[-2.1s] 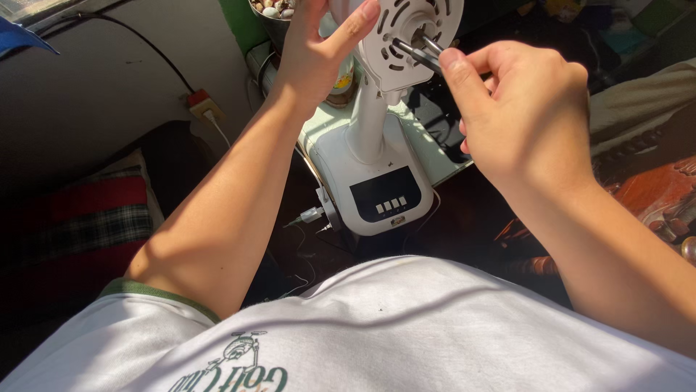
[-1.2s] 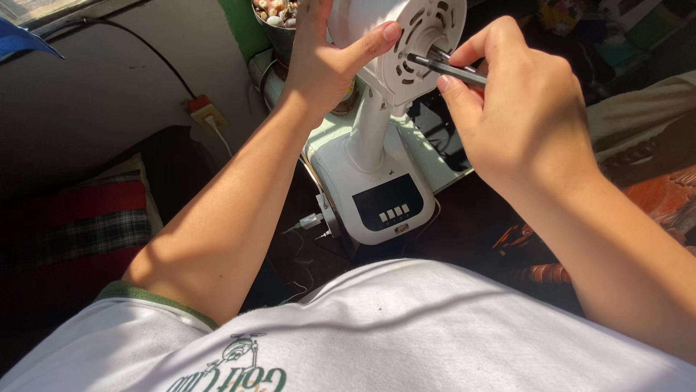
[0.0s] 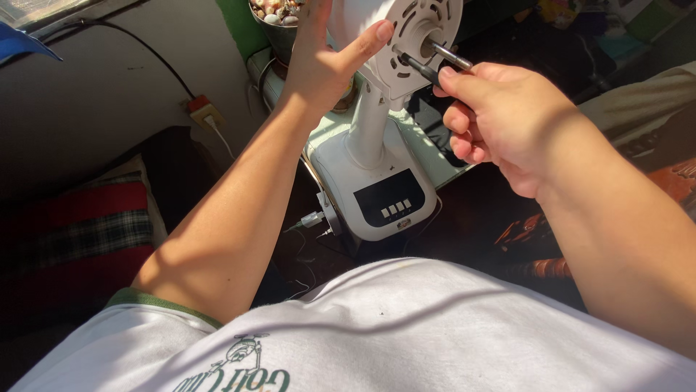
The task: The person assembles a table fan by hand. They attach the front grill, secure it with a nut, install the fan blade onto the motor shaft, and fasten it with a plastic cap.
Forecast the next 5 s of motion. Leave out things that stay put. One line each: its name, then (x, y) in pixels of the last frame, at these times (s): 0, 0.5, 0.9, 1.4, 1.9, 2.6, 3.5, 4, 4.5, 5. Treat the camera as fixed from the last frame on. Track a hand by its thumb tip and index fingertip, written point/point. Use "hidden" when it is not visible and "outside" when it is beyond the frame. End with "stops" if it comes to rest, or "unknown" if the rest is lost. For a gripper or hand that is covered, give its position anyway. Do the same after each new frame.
slim dark screwdriver: (426, 72) (473, 165) (458, 88) (444, 108) (486, 109) (465, 132) (424, 128) (425, 135) (451, 157) (505, 177)
left hand: (388, 37)/outside (371, 38)/outside (333, 52)/(308, 32) (343, 107)/(341, 109) (371, 125)/(371, 127) (408, 152)/(405, 143) (391, 101)/(402, 102) (397, 109)/(411, 116) (425, 145)/(432, 141) (484, 157)/(484, 171)
right hand: (452, 75)/(444, 102) (467, 152)/(459, 155) (454, 107)/(461, 98) (454, 103)/(453, 106) (471, 121)/(473, 124) (422, 149)/(416, 144) (435, 146)/(413, 103) (437, 147)/(413, 109) (462, 169)/(434, 143) (520, 185)/(481, 159)

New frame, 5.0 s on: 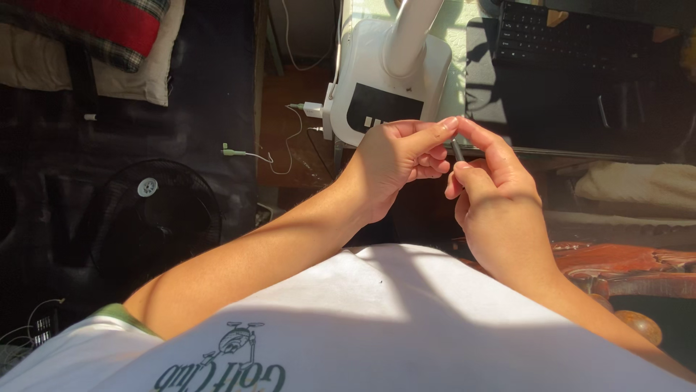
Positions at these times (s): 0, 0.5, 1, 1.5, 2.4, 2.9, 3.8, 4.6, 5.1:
slim dark screwdriver: (458, 154) (494, 176) (497, 179) (472, 153) (381, 65) (367, 43) (379, 31) (384, 27) outside
left hand: (452, 119)/(450, 140) (490, 143)/(479, 166) (493, 147)/(487, 168) (464, 118)/(466, 137) (371, 31)/(382, 53) (356, 10)/(371, 42) (376, 2)/(383, 29) (382, 0)/(393, 25) (393, 12)/(397, 38)
right hand: (463, 167)/(453, 124) (498, 195)/(488, 143) (502, 198)/(496, 144) (475, 171)/(473, 120) (382, 81)/(381, 48) (366, 55)/(370, 24) (374, 43)/(382, 14) (380, 39)/(389, 11) outside

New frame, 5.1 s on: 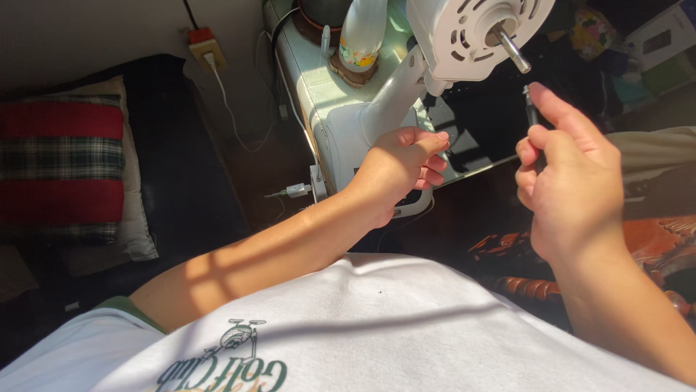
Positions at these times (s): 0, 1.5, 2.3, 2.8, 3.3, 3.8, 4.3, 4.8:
slim dark screwdriver: (533, 118) (523, 41) (540, 80) (556, 74) (536, 69) (539, 70) (523, 47) (527, 69)
left hand: (444, 135)/(445, 151) (491, 34)/(495, 14) (502, 41)/(520, 37) (503, 44)/(530, 23) (490, 54)/(526, 33) (507, 57)/(529, 34) (498, 59)/outside (493, 73)/outside
right hand: (538, 135)/(532, 87) (528, 61)/(538, 41) (529, 94)/(582, 44) (536, 76)/(560, 86) (537, 73)/(549, 74) (522, 80)/(548, 74) (530, 59)/(526, 87) (542, 68)/(509, 96)

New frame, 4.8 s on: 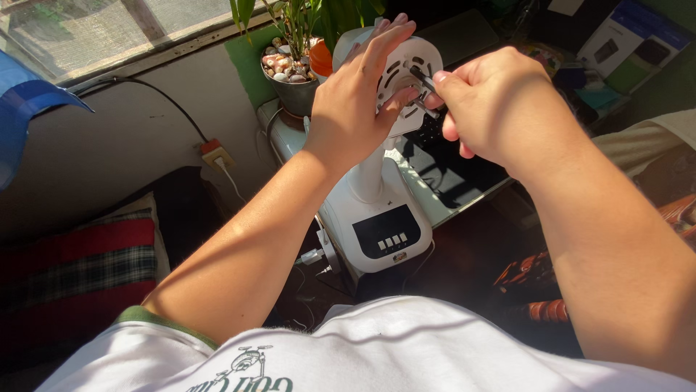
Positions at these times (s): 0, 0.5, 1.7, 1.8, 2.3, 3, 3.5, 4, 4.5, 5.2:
slim dark screwdriver: (427, 83) (378, 188) outside outside outside outside outside outside hidden hidden
black wire fan grill: hidden hidden (279, 389) (279, 389) (279, 389) outside outside (224, 360) (187, 372) outside
left hand: (414, 93)/(409, 22) (346, 185)/(352, 169) outside outside outside outside outside outside outside outside
right hand: (440, 79)/(430, 105) (393, 196)/(388, 192) outside outside/(333, 390) (305, 391)/(314, 370) (287, 360)/(294, 362) (281, 373)/(287, 378) (237, 320)/(247, 315) (200, 319)/(186, 318) (272, 349)/(267, 351)

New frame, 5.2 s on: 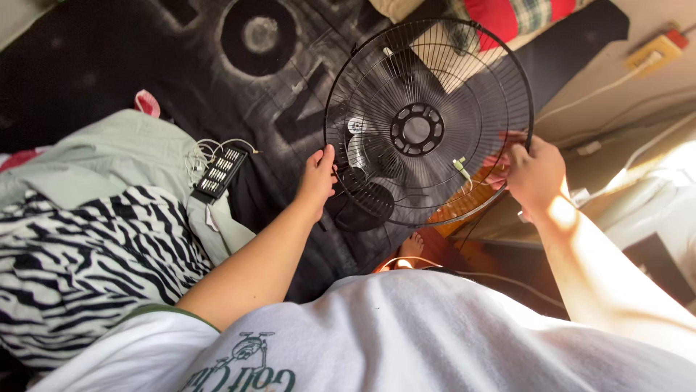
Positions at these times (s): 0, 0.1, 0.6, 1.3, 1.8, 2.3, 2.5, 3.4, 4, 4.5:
black wire fan grill: (422, 126) (433, 130) (554, 186) outside outside outside outside outside outside outside
left hand: (331, 148)/(326, 154) (339, 137)/(344, 145) (476, 142)/(468, 139) (595, 265)/(590, 259) outside outside outside outside outside outside
right hand: (516, 144)/(498, 138) (529, 166)/(509, 161) outside outside outside outside outside outside outside outside

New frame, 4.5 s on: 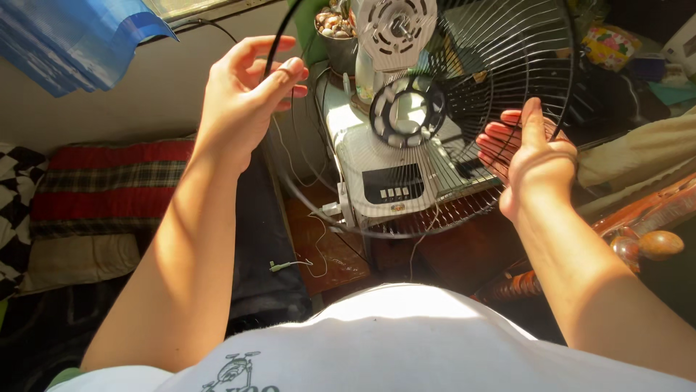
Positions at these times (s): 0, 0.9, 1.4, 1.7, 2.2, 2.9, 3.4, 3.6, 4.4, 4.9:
black wire fan grill: (410, 109) (408, 39) (408, 42) (389, 50) stops
black plastic lock nut: hidden hidden hidden hidden hidden (250, 291) (252, 309) (251, 314) (308, 191) (411, 154)
left hand: (304, 63)/(296, 42) (301, 19)/outside (308, 19)/(310, 3) (282, 45)/(249, 18) (253, 240)/(251, 238) (255, 311)/(248, 308) (261, 328)/(260, 306) (253, 326)/(254, 319) (314, 205)/(286, 170) (408, 155)/(397, 138)
right hand: (536, 99)/(507, 121) (493, 98)/(465, 105) (471, 105)/(448, 113) (440, 121)/(437, 136) (332, 222)/(336, 227) (262, 298)/(270, 297) (252, 304)/(262, 302) (252, 298)/(262, 295) (307, 189)/(307, 171) (420, 167)/(420, 124)

